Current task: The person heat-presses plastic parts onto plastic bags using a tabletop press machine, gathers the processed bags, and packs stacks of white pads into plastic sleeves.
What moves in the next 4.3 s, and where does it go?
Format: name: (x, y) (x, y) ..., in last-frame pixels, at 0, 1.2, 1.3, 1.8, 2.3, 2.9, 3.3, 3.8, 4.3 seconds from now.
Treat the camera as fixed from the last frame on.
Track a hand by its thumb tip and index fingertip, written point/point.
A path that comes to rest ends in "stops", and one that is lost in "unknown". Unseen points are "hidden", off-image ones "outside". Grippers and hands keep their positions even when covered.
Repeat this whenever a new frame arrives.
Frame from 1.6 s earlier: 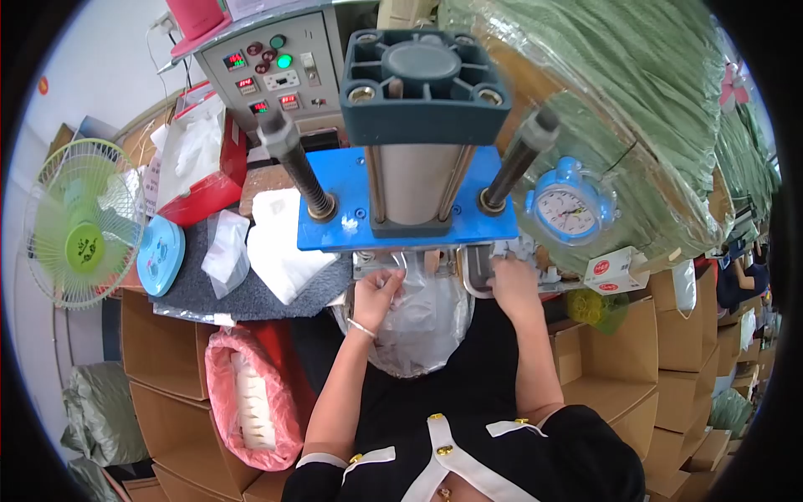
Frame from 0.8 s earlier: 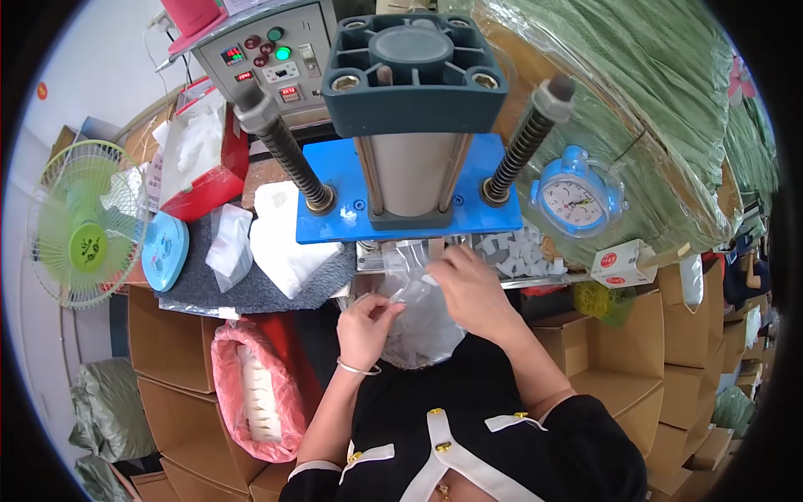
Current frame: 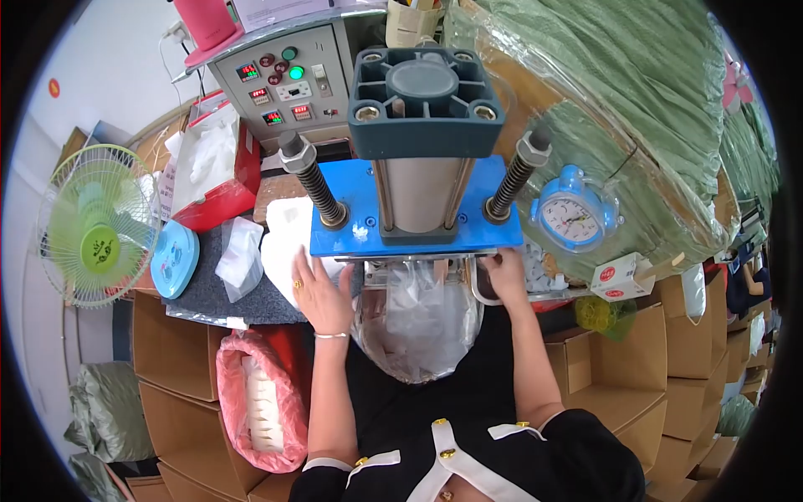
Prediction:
clear plastic bag: hidden hidden hidden (384, 294) (415, 297) (411, 277) (411, 277) hidden hidden
clear plastic bag: hidden hidden hidden hidden hidden (351, 288) (414, 301) (416, 279) (412, 282)
white plastic spout: hidden hidden hidden (481, 267) (419, 273) hidden hidden hidden hidden
left hand: (351, 271)/(317, 255) (395, 279)/(381, 279) (353, 274)/(323, 259) (368, 309)/(360, 311) (418, 308)/(417, 311) (368, 307)/(347, 289) (403, 318)/(396, 320) (413, 277)/(413, 292) (348, 305)/(342, 304)
right hand: (484, 258)/(488, 251) (488, 254)/(482, 238) (487, 256)/(482, 240) (477, 274)/(485, 264) (429, 277)/(437, 266) (490, 259)/(490, 245) (435, 282)/(432, 273) (487, 252)/(482, 242) (486, 258)/(491, 252)

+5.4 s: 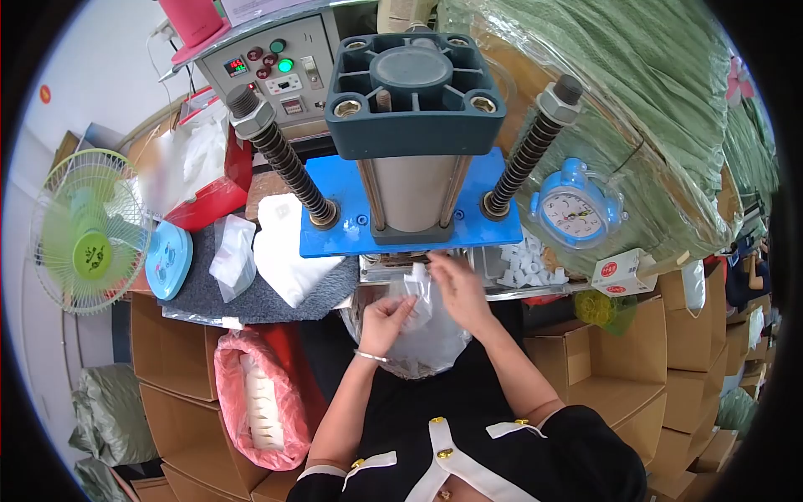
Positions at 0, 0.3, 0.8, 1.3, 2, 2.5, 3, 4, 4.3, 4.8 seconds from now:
clear plastic bag: (418, 296) (417, 278) (407, 280) hidden hidden hidden hidden hidden hidden hidden
clear plastic bag: hidden hidden (331, 287) (406, 306) (406, 278) (406, 278) hidden hidden hidden hidden
clear plastic bag: hidden hidden hidden hidden hidden (399, 302) (416, 304) (406, 281) hidden hidden
clear plastic bag: hidden hidden hidden hidden hidden hidden hidden (354, 295) (430, 307) (418, 304)
white plastic spout: hidden hidden hidden hidden hidden (435, 285) (418, 281) hidden hidden hidden
white plastic spout: hidden hidden hidden hidden hidden hidden hidden (477, 262) (459, 271) (420, 281)
left hand: (414, 299)/(415, 304) (409, 272)/(405, 286) (339, 303)/(333, 306) (409, 314)/(408, 316) (358, 266)/(327, 264) (386, 316)/(375, 317) (414, 312)/(415, 317) (348, 307)/(344, 310) (418, 321)/(412, 323) (411, 309)/(412, 309)
right hand: (436, 270)/(432, 261) (482, 239)/(480, 224) (484, 259)/(488, 250) (420, 283)/(415, 276) (483, 255)/(483, 241) (449, 284)/(436, 277) (421, 283)/(414, 273) (481, 262)/(479, 253) (461, 270)/(470, 254) (423, 279)/(426, 267)

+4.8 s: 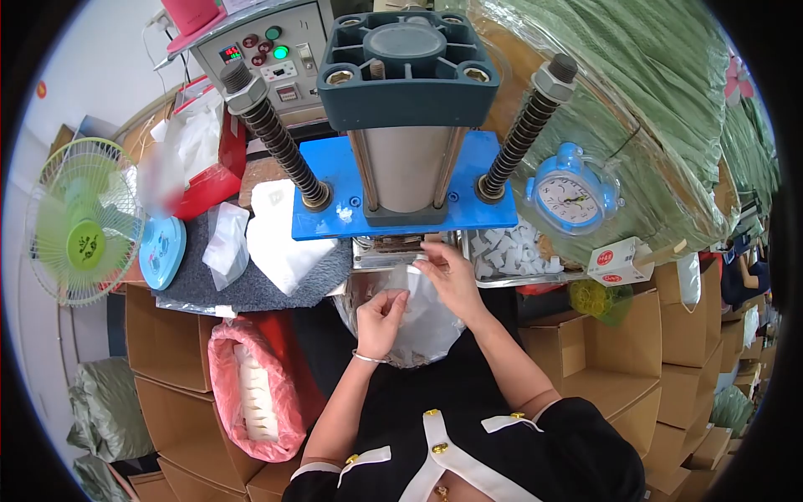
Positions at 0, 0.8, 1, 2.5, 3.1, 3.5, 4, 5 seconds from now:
clear plastic bag: (412, 289) (402, 259) (402, 259) hidden hidden hidden hidden hidden
clear plastic bag: hidden (333, 282) (397, 287) (402, 286) (400, 267) (400, 267) hidden hidden
clear plastic bag: hidden hidden hidden hidden hidden (341, 279) (412, 288) (397, 256)
white plastic spout: hidden (470, 250) (428, 259) (404, 272) hidden hidden hidden hidden
left hand: (405, 296)/(406, 296) (340, 295)/(328, 291) (390, 303)/(382, 306) (406, 302)/(402, 303) (341, 254)/(300, 236) (336, 291)/(330, 295) (408, 296)/(410, 300) (383, 302)/(374, 302)
right hand: (417, 265)/(420, 253) (472, 249)/(477, 240) (428, 262)/(430, 244) (413, 272)/(405, 264) (479, 236)/(477, 225) (481, 237)/(485, 227) (418, 265)/(410, 252) (432, 266)/(422, 245)

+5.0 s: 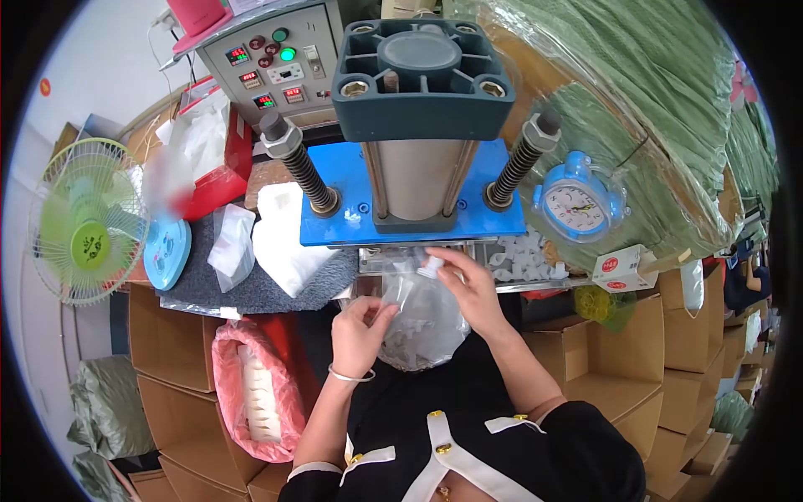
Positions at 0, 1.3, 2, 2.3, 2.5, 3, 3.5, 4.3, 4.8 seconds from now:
clear plastic bag: (399, 291) (407, 258) hidden hidden hidden hidden hidden hidden hidden
clear plastic bag: hidden (409, 289) (414, 270) (409, 271) (409, 271) hidden hidden hidden hidden
clear plastic bag: hidden hidden hidden (345, 273) (362, 287) (413, 287) (408, 269) hidden hidden
white plastic spout: hidden hidden hidden hidden (452, 268) (415, 263) hidden hidden hidden
left hand: (389, 307)/(381, 306) (401, 310)/(393, 311) (400, 271)/(391, 275) (358, 298)/(338, 278) (352, 298)/(343, 301) (411, 290)/(413, 296) (343, 266)/(309, 249) (410, 292)/(409, 296) (355, 283)/(326, 263)
right hand: (439, 272)/(429, 251) (437, 269)/(435, 257) (482, 234)/(481, 219) (490, 233)/(495, 225) (455, 271)/(452, 257) (430, 264)/(430, 247) (490, 237)/(490, 225) (453, 257)/(455, 245) (485, 244)/(483, 232)

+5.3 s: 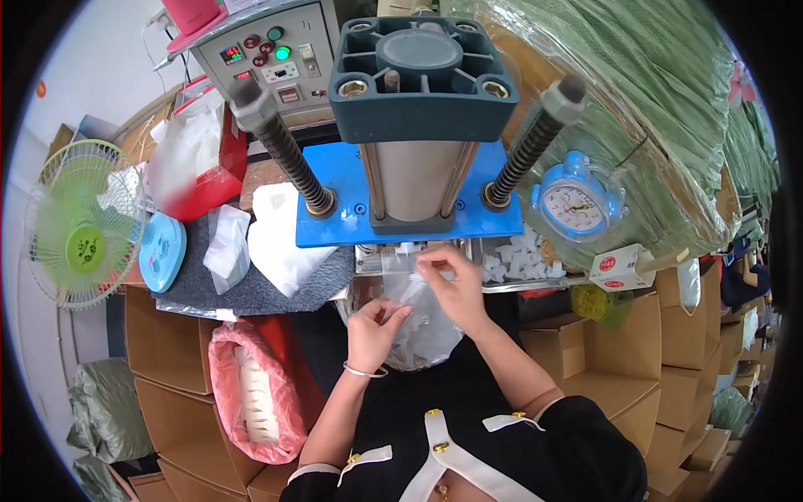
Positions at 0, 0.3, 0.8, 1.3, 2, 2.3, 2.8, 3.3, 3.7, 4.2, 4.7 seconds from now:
clear plastic bag: (406, 290) (409, 290) (404, 268) (404, 268) hidden hidden hidden hidden hidden hidden hidden
clear plastic bag: hidden hidden hidden (389, 290) (408, 271) (404, 265) (404, 265) hidden hidden hidden hidden
clear plastic bag: hidden hidden hidden hidden hidden hidden (408, 295) (409, 271) (406, 267) (406, 267) hidden
clear plastic bag: hidden hidden hidden hidden hidden hidden hidden hidden hidden (371, 292) (404, 298)
white plastic spout: hidden hidden hidden hidden hidden hidden hidden hidden hidden (468, 261) (416, 279)
left hand: (406, 309)/(399, 312) (410, 299)/(411, 303) (356, 262)/(317, 246) (377, 305)/(369, 305) (398, 265)/(398, 283) (347, 269)/(311, 254) (399, 311)/(392, 310) (397, 271)/(400, 281) (340, 262)/(301, 245) (355, 305)/(349, 306) (411, 312)/(410, 314)
right hand: (424, 267)/(424, 258) (412, 270)/(417, 259) (484, 255)/(482, 246) (446, 280)/(442, 267) (484, 244)/(481, 234) (484, 240)/(484, 227) (433, 283)/(423, 277) (458, 249)/(461, 238) (482, 240)/(479, 225) (471, 261)/(465, 255) (415, 281)/(416, 274)

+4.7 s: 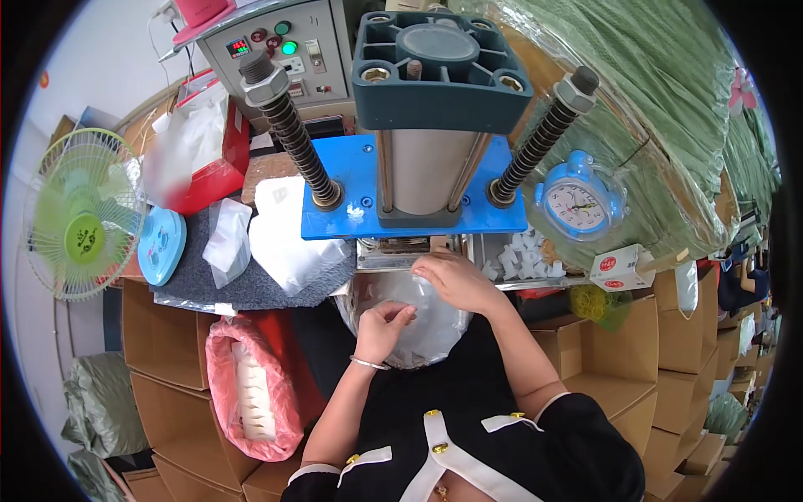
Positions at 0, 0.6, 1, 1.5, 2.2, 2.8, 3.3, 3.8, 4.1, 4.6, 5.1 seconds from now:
clear plastic bag: (406, 294) (411, 292) (413, 265) (407, 264) hidden hidden hidden hidden hidden hidden hidden
clear plastic bag: hidden hidden hidden (349, 288) (413, 263) (407, 264) hidden hidden hidden hidden hidden
clear plastic bag: hidden hidden hidden hidden hidden (348, 283) (415, 288) (415, 272) (410, 267) (410, 267) hidden
clear plastic bag: hidden hidden hidden hidden hidden hidden hidden hidden hidden (334, 273) (410, 290)
white plastic spout: hidden hidden hidden hidden hidden (456, 263) (420, 270) (411, 246) hidden hidden hidden
left hand: (413, 309)/(411, 311) (414, 305)/(413, 309) (404, 265)/(407, 278) (343, 300)/(337, 301) (405, 258)/(406, 270) (342, 295)/(335, 298) (416, 297)/(414, 298) (403, 274)/(403, 285) (389, 260)/(368, 257) (333, 287)/(331, 288) (412, 302)/(410, 305)
right hand: (418, 277)/(418, 271) (420, 269)/(411, 264) (497, 235)/(494, 220) (469, 265)/(466, 256) (491, 269)/(489, 261) (460, 268)/(461, 259) (429, 267)/(423, 264) (453, 257)/(454, 239) (494, 256)/(495, 247) (489, 247)/(490, 237) (419, 266)/(412, 258)

